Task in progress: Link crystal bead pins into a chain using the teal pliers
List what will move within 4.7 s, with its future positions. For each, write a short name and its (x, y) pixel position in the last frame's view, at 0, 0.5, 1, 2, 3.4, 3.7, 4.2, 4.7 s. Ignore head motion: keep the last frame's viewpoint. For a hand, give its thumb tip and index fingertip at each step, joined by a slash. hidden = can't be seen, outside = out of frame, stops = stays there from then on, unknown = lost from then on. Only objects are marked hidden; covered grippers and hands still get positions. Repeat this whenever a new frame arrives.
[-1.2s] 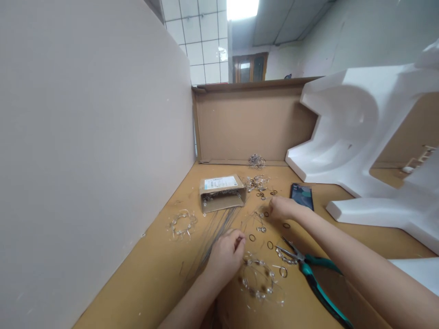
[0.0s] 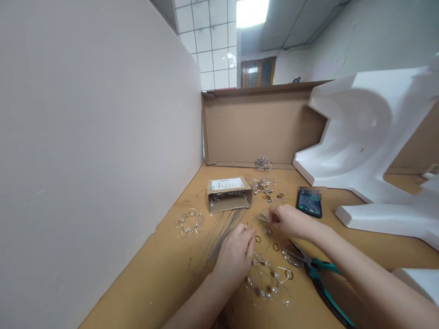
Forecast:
teal needle-nose pliers: (314, 269) (314, 269) (314, 269) (314, 269) (320, 250) (301, 258) stops
single crystal bead pin: (263, 218) (268, 250) (272, 255) (270, 256) hidden hidden hidden hidden
left hand: (252, 238)/(258, 237) (260, 256)/(263, 264) (269, 255)/(265, 259) (268, 255)/(263, 256) (257, 243)/(255, 250) (256, 243)/(253, 250) (257, 244)/(254, 251) (257, 246)/(255, 253)
right hand: (270, 223)/(270, 219) (274, 257)/(273, 264) (274, 257)/(272, 260) (273, 259)/(272, 256) (331, 264)/(324, 250) (335, 253)/(304, 243) (331, 253)/(302, 243) (331, 252)/(302, 243)

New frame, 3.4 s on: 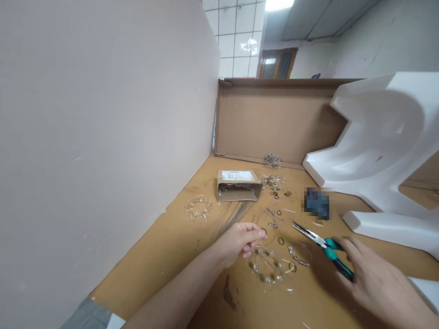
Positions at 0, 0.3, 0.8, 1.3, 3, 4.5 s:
teal needle-nose pliers: (329, 248) (313, 252) (310, 251) (313, 253) (318, 255) (307, 260)
left hand: (268, 234)/(264, 240) (267, 233)/(262, 239) (268, 234)/(264, 241) (268, 236)/(264, 243) (274, 248)/(268, 252) (268, 239)/(254, 251)
right hand: (336, 262)/(331, 249) (345, 253)/(314, 239) (342, 252)/(312, 240) (341, 251)/(312, 240) (364, 273)/(345, 270) (343, 255)/(307, 244)

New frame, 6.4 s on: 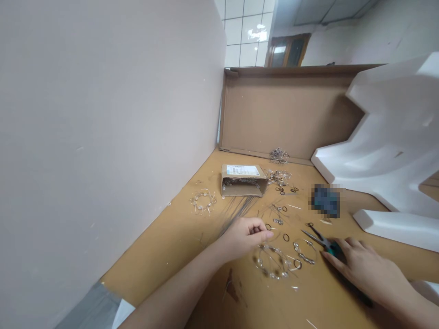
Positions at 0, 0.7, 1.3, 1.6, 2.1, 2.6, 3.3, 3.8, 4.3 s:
teal needle-nose pliers: (331, 249) (339, 250) stops
crystal bead pin chain: (270, 261) (275, 261) (275, 266) (276, 267) (276, 268) (275, 270) (275, 267) (268, 262) (269, 251)
left hand: (273, 234)/(266, 242) (270, 234)/(267, 236) (266, 244)/(268, 243) (266, 243)/(270, 244) (266, 243)/(270, 245) (266, 244)/(271, 246) (273, 239)/(282, 233) (270, 236)/(273, 239) (261, 229)/(264, 227)
right hand: (327, 249)/(332, 246) (285, 238)/(282, 245) (285, 243)/(280, 248) (288, 243)/(282, 248) (289, 246)/(284, 254) (287, 250)/(285, 261) (288, 247)/(285, 255) (283, 245)/(285, 242) (279, 251)/(274, 236)

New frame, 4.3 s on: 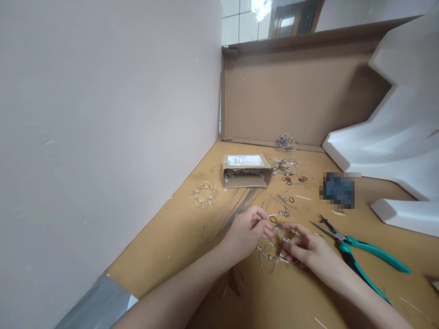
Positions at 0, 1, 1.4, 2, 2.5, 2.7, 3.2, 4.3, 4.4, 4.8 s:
crystal bead pin chain: (273, 246) (279, 252) (279, 252) (279, 254) (279, 256) (279, 258) (278, 257) (280, 262) stops
left hand: (265, 223)/(267, 221) (274, 230)/(279, 234) (270, 225)/(276, 227) (268, 225)/(274, 225) (268, 226)/(275, 228) (268, 226)/(277, 228) (269, 229)/(281, 233) (272, 240)/(272, 241) stops
right hand: (284, 245)/(279, 230) (282, 239)/(280, 240) (283, 238)/(286, 248) (285, 242)/(281, 236) (288, 246)/(288, 239) (287, 247)/(288, 240) (283, 244)/(285, 240) stops

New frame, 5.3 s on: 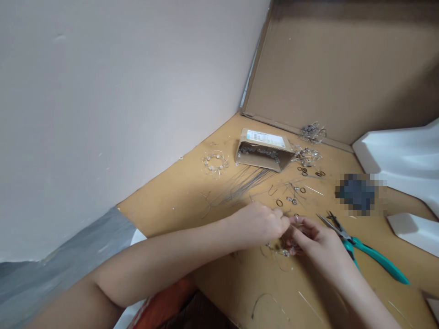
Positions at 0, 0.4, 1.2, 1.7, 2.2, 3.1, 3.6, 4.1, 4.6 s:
left hand: (278, 227)/(277, 226) (279, 232)/(281, 228) (277, 225)/(276, 225) (279, 224)/(276, 225) (278, 223)/(277, 225) (277, 215)/(285, 216) (274, 212)/(281, 217) (277, 218)/(285, 220) (275, 214)/(280, 217)
right hand: (285, 228)/(284, 225) (287, 228)/(282, 220) (287, 227)/(285, 227) (285, 227)/(288, 237) (289, 228)/(282, 225) (292, 226)/(287, 224) unknown

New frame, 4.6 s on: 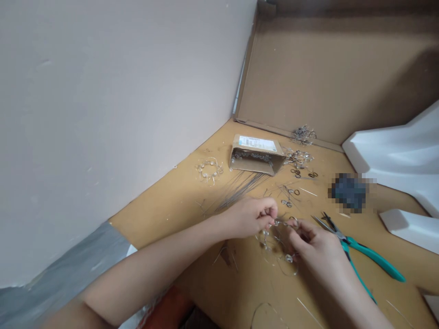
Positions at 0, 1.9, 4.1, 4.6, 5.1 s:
teal needle-nose pliers: (349, 244) (345, 246) hidden (332, 246) (331, 246)
crystal bead pin chain: (277, 242) (268, 233) (270, 231) stops
left hand: (270, 219)/(274, 222) (274, 207)/(275, 207) (275, 205)/(277, 206) stops
right hand: (287, 230)/(283, 229) (342, 269)/(353, 248) unknown

